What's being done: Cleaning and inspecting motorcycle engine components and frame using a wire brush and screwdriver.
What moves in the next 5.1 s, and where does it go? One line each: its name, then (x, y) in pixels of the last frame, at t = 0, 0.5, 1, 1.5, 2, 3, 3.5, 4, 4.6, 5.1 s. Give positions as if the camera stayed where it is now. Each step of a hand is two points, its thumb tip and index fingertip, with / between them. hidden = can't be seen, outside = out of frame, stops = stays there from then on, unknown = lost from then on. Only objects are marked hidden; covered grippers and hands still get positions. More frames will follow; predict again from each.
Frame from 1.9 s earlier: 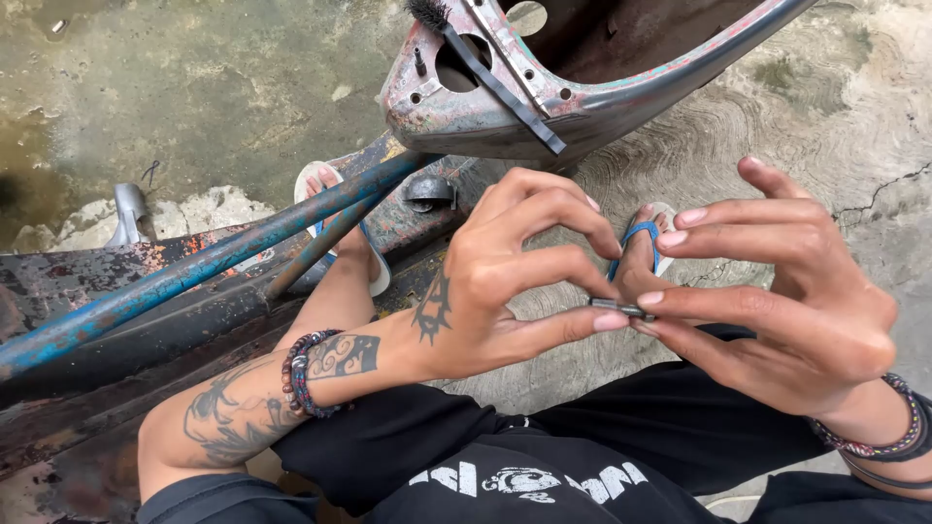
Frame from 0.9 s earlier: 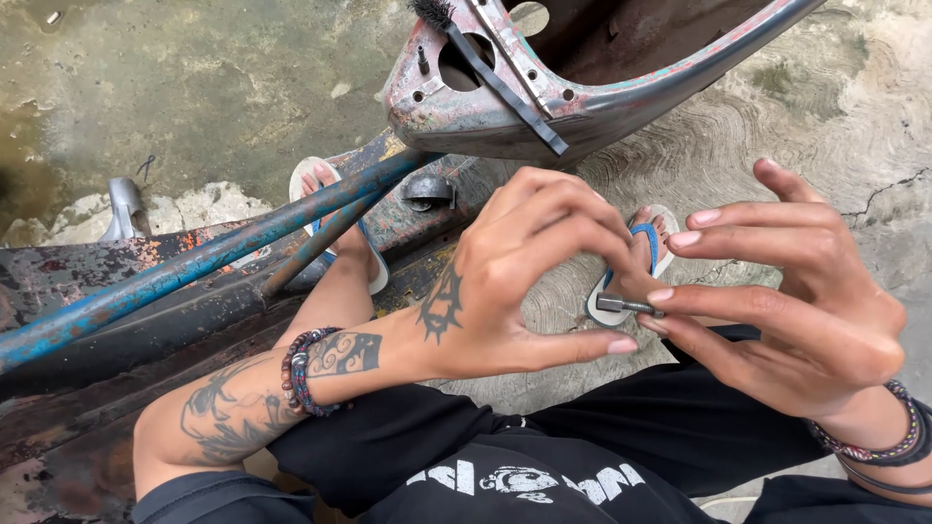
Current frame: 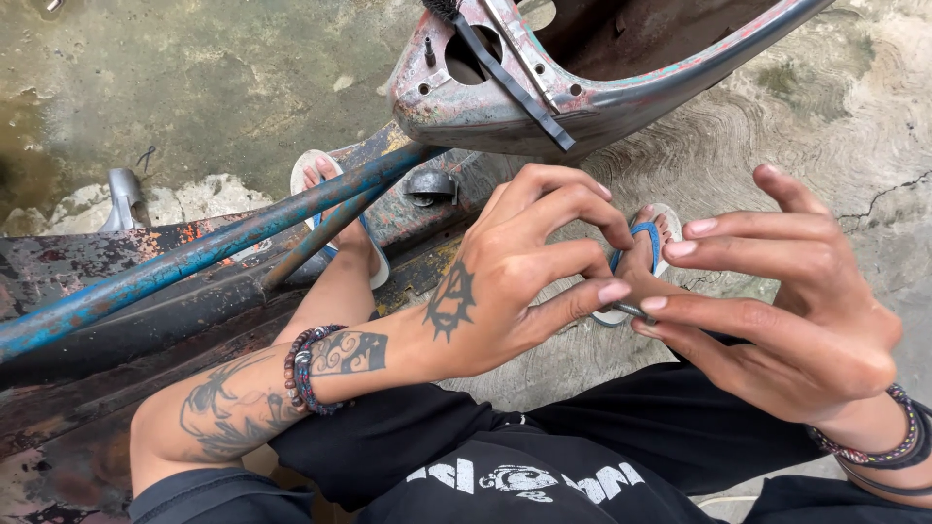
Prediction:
short metal bolt with cylindrical head: (628, 309) (632, 303) (629, 297) (614, 303) (633, 302) (582, 315) (568, 310) (562, 342) (423, 75) (429, 83)
small hex nut: hidden hidden (658, 309) (653, 307) (649, 304) (606, 319) hidden hidden hidden (446, 90)
left hand: (622, 295)/(602, 285) (630, 314)/(619, 296) (641, 336)/(636, 260) (612, 285)/(582, 313) (619, 297)/(595, 282) (598, 282)/(527, 324) (576, 292)/(588, 257) (550, 353)/(573, 348) (434, 89)/(437, 64) (434, 94)/(433, 76)
right hand: (644, 312)/(653, 306) (652, 304)/(671, 305) (650, 307)/(671, 301) (642, 307)/(653, 305) (634, 316)/(646, 295) (634, 342)/(629, 339) (614, 312)/(617, 302) (649, 332)/(651, 311) (519, 102)/(504, 84) (460, 93)/(460, 90)

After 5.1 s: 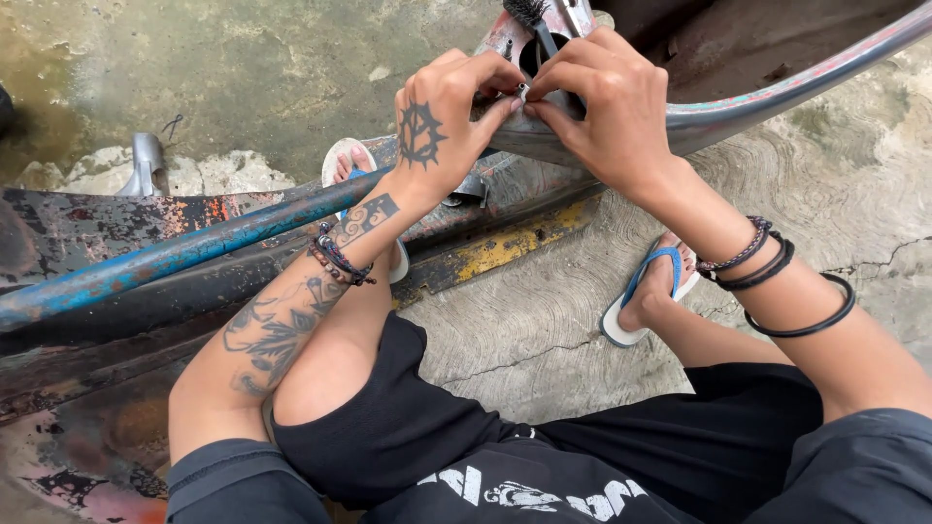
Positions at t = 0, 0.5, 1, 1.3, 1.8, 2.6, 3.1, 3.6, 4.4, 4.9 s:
short metal bolt with cylindrical head: (520, 90) (505, 75) (484, 66) (481, 64) (484, 65) (484, 64) (487, 63) (494, 77) stops
short metal bolt with cylindrical head: (508, 48) (508, 48) (508, 48) (508, 48) (508, 48) (508, 50) (585, 131) (694, 246) (699, 337) (703, 335)
small hex nut: (526, 99) (523, 92) (502, 91) (505, 90) (497, 79) stops
left hand: (514, 102)/(518, 84) (503, 81)/(508, 64) (486, 81)/(488, 63) (481, 82)/(488, 60) (481, 82)/(491, 56) (481, 80)/(490, 51) (483, 82)/(486, 37) (680, 272)/(677, 237) (699, 336)/(668, 337) (704, 334)/(673, 330)
right hand: (537, 103)/(540, 100) (539, 102)/(535, 89) (509, 91)/(513, 87) (514, 93)/(514, 88) (505, 80)/(505, 78) (509, 47)/(508, 36) (567, 41)/(577, 27) (723, 258)/(730, 218) (705, 335)/(718, 329) (704, 330)/(718, 327)

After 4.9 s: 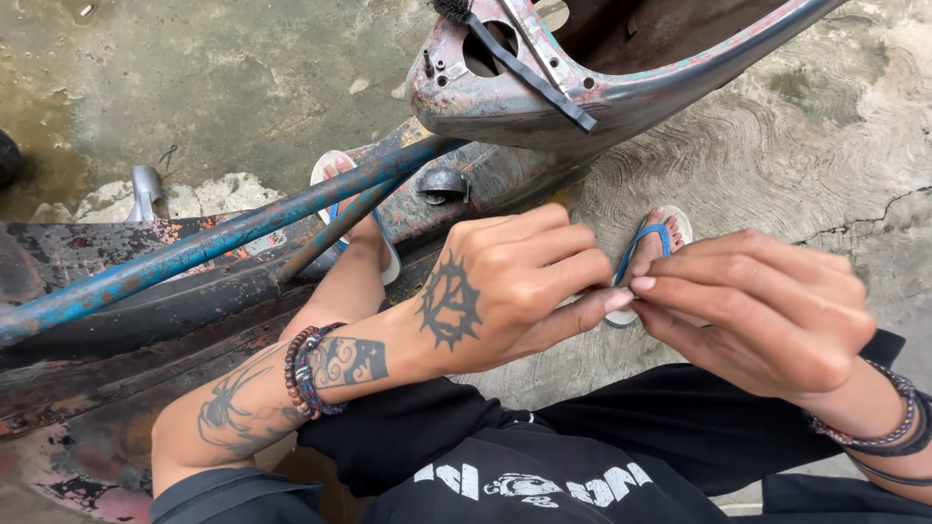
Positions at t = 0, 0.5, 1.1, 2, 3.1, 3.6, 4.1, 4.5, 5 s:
left hand: (620, 287)/(589, 286) (613, 298)/(611, 272) (608, 281)/(578, 280) (607, 275)/(568, 278) (609, 281)/(573, 288) (599, 277)/(578, 276) (611, 283)/(575, 290) (607, 279)/(579, 286) (603, 279)/(570, 286)
right hand: (636, 287)/(642, 281) (635, 285)/(641, 283) (734, 335)/(684, 293) (872, 363)/(676, 341) (843, 340)/(651, 282) (850, 336)/(657, 345) (796, 315)/(632, 253) (794, 312)/(629, 283) (768, 290)/(667, 266)

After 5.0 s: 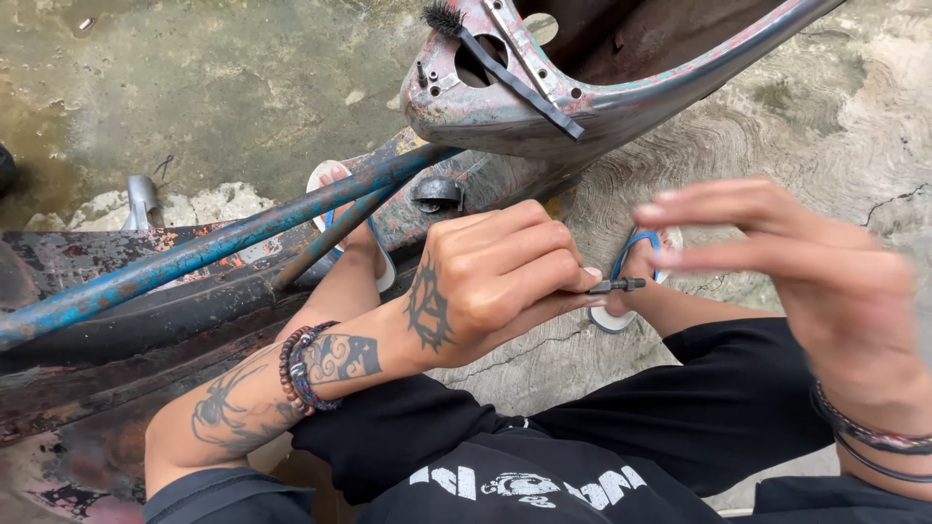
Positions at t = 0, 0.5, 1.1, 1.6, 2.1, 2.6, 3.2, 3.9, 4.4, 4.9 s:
small hex nut: (629, 284) (631, 284) (634, 283) (631, 280) (628, 276) (635, 278) (643, 286) (644, 300) (640, 306) (649, 303)
left hand: (599, 279)/(566, 285) (601, 273)/(572, 280) (598, 268)/(569, 281) (595, 264)/(566, 278) (592, 264)/(566, 278) (593, 266)/(569, 280) (606, 282)/(570, 285) (622, 315)/(618, 252) (608, 279)/(585, 278) (610, 307)/(613, 285)
right hand: (759, 288)/(661, 267) (781, 309)/(643, 295) (755, 286)/(624, 258) (770, 330)/(653, 310) (811, 288)/(667, 283) (661, 284)/(623, 276) (631, 311)/(647, 284) (633, 311)/(649, 292) (629, 305)/(648, 294) (643, 306)/(658, 291)

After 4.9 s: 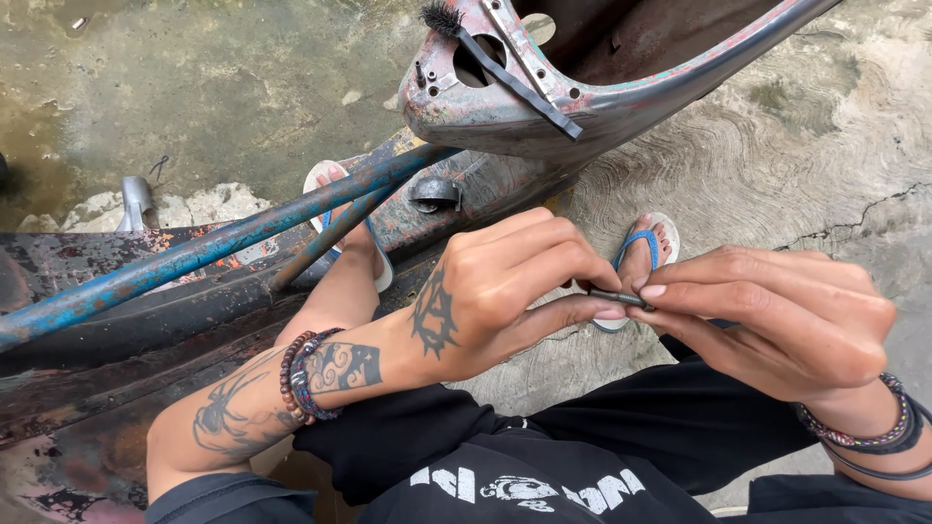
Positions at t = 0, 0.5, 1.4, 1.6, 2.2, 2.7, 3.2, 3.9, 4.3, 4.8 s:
short metal bolt with cylindrical head: (619, 297) (626, 293) (617, 289) (627, 292) (610, 285) (589, 338) (581, 333) (584, 311) (510, 160) (436, 9)
small hex nut: (647, 304) (654, 302) (647, 298) (640, 296) (631, 286) (599, 337) (591, 336) (595, 313) hidden hidden
left hand: (608, 309)/(611, 286) (626, 329)/(629, 277) (615, 302)/(615, 275) (616, 281)/(593, 272) (602, 300)/(604, 286) (579, 337)/(585, 357) (570, 337)/(575, 350) (574, 317)/(583, 333) (505, 158)/(519, 126) (437, 23)/(436, 5)
right hand: (640, 308)/(656, 292) (648, 305)/(664, 289) (641, 304)/(659, 286) (631, 288)/(647, 278) (629, 289)/(637, 273) (638, 368)/(620, 346) (612, 347)/(604, 330) (621, 327)/(604, 325) (665, 248)/(677, 236) (654, 243)/(655, 222)

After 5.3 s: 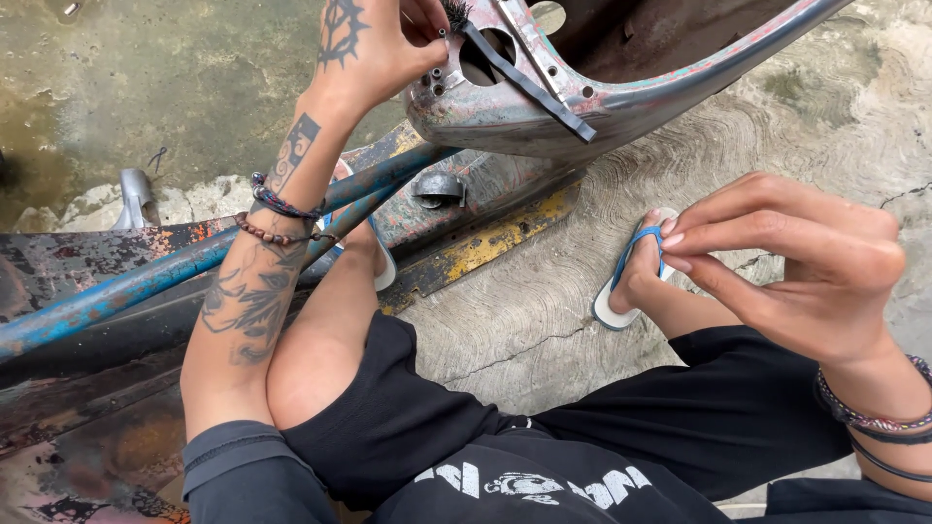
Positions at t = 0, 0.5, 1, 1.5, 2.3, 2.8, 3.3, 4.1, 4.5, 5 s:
left hand: (442, 43)/(444, 30) (451, 38)/(446, 30) (450, 39)/(447, 32) (438, 48)/(440, 36) (440, 47)/(443, 38) (463, 65)/(443, 34) unknown
right hand: (676, 263)/(678, 243) (669, 263)/(672, 246) (663, 258)/(669, 242) (665, 258)/(668, 242) (642, 251)/(632, 235) (639, 227)/(629, 204) (551, 149)/(551, 133) (452, 58)/(450, 48) (448, 48)/(437, 34) (428, 37)/(427, 22)

